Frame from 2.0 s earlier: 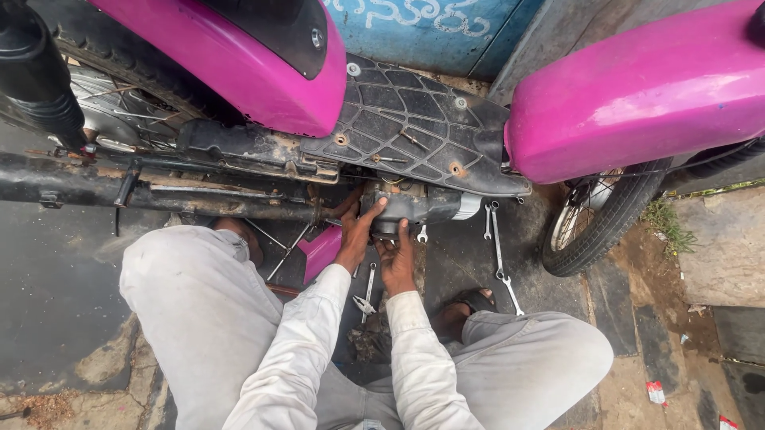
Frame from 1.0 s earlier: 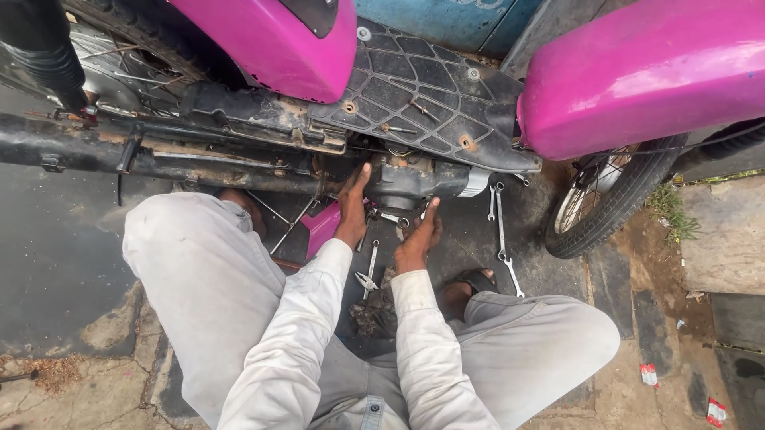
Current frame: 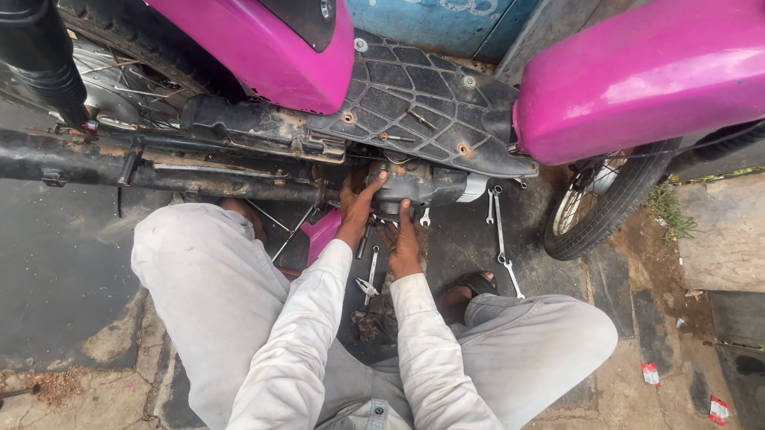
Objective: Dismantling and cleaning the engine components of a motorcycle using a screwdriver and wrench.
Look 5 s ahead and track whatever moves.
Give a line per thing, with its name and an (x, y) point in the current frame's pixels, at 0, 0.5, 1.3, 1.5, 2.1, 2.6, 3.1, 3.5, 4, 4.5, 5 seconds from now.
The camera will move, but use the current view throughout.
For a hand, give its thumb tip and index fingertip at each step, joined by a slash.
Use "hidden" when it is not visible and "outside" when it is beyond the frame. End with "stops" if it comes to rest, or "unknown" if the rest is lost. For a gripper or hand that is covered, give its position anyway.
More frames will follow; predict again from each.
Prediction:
long metal bolt: (399, 137) (399, 137) (399, 137) (404, 152) (418, 199) (362, 219) (366, 219) stops
left hand: (384, 179)/(360, 171) (380, 196)/(370, 180) (380, 189)/(361, 176) (380, 188)/(363, 174) (348, 183)/(352, 186) (355, 209)/(362, 203) (370, 213)/(373, 201) (369, 206)/(372, 197) (372, 209)/(375, 202) (370, 223)/(370, 196) (368, 215)/(365, 202)
right hand: (406, 205)/(403, 205) (403, 210)/(408, 205) (415, 165)/(424, 156) (399, 152)/(376, 118) (418, 198)/(426, 193) (359, 226)/(365, 224) (367, 230)/(372, 227) stops

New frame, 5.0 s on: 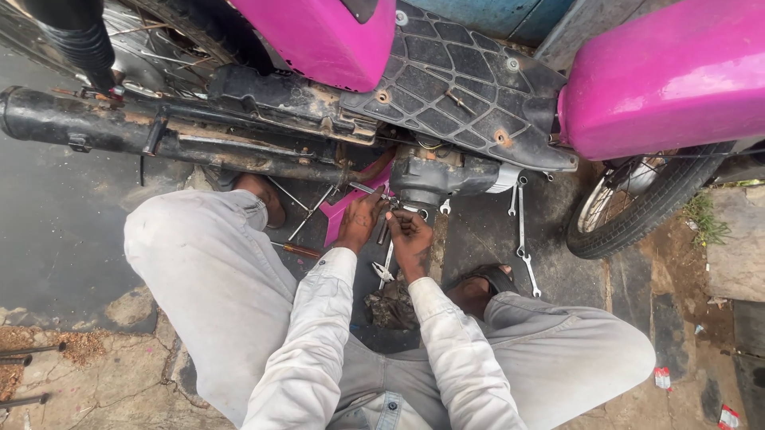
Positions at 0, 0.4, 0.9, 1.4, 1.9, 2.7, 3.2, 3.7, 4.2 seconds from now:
long metal bolt: (461, 104) (461, 104) (467, 94) (489, 206) (474, 202) (450, 216) (446, 215) (452, 205) (455, 198)
left hand: (387, 203)/(385, 190) (386, 196)/(382, 197) (395, 190)/(375, 165) (486, 213)/(486, 187) (465, 199)/(470, 183) (447, 200)/(446, 185) (453, 204)/(457, 166) (452, 201)/(456, 167) (447, 199)/(456, 168)
right hand: (389, 216)/(394, 214) (404, 184)/(409, 183) (475, 120)/(456, 89) (500, 215)/(512, 206) (481, 217)/(496, 211) (453, 223)/(456, 215) (447, 226)/(450, 219) (454, 213)/(456, 207) (454, 203)/(454, 201)

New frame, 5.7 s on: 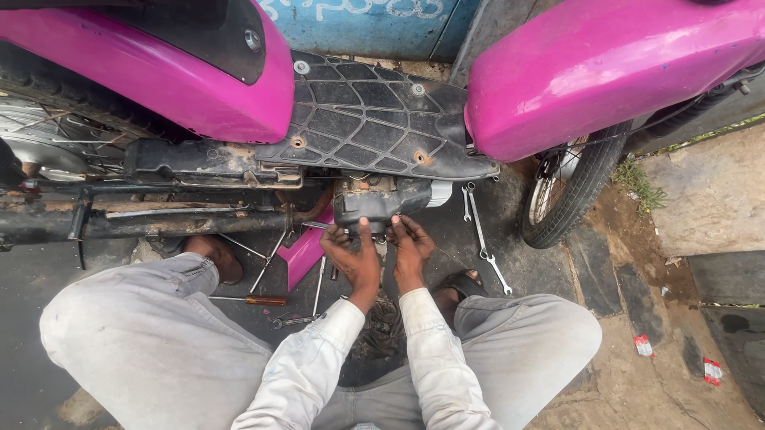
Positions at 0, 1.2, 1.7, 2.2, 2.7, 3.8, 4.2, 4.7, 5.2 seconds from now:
dirty brown rag: (380, 330) (380, 330) (380, 330) (380, 330) (380, 330) (380, 330) (380, 330) (368, 336) (400, 321)
left hand: (373, 223)/(340, 225) (366, 214)/(373, 214) (364, 212)/(378, 221) (364, 214)/(377, 217) (368, 214)/(374, 226) (336, 230)/(342, 231) (339, 233)/(344, 232) (341, 231)/(340, 228) (360, 227)/(364, 229)
right hand: (396, 220)/(399, 218) (394, 221)/(398, 219) (397, 218)/(393, 224) (401, 219)/(389, 225) (397, 221)/(401, 220) (399, 213)/(404, 214) (402, 221)/(396, 225) (356, 323)/(362, 311) (334, 321)/(333, 309)

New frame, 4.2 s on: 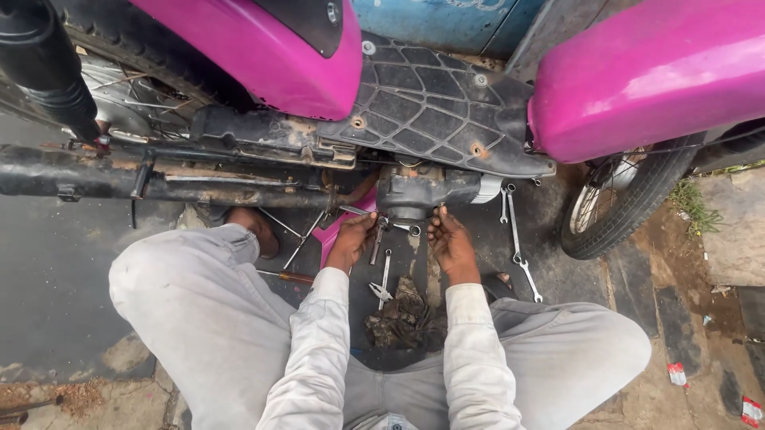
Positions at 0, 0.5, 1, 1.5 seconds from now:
orange-handled screwdriver: (287, 276) (287, 276) (287, 276) (321, 279)
dirty brown rag: (399, 320) (394, 321) (428, 309) (428, 309)
left hand: (374, 216)/(378, 215) (378, 214)/(378, 210) (396, 212)/(399, 214) (395, 228)/(393, 222)
right hand: (443, 209)/(436, 213) (379, 307)/(386, 295) (358, 302)/(357, 290) (357, 297)/(355, 280)

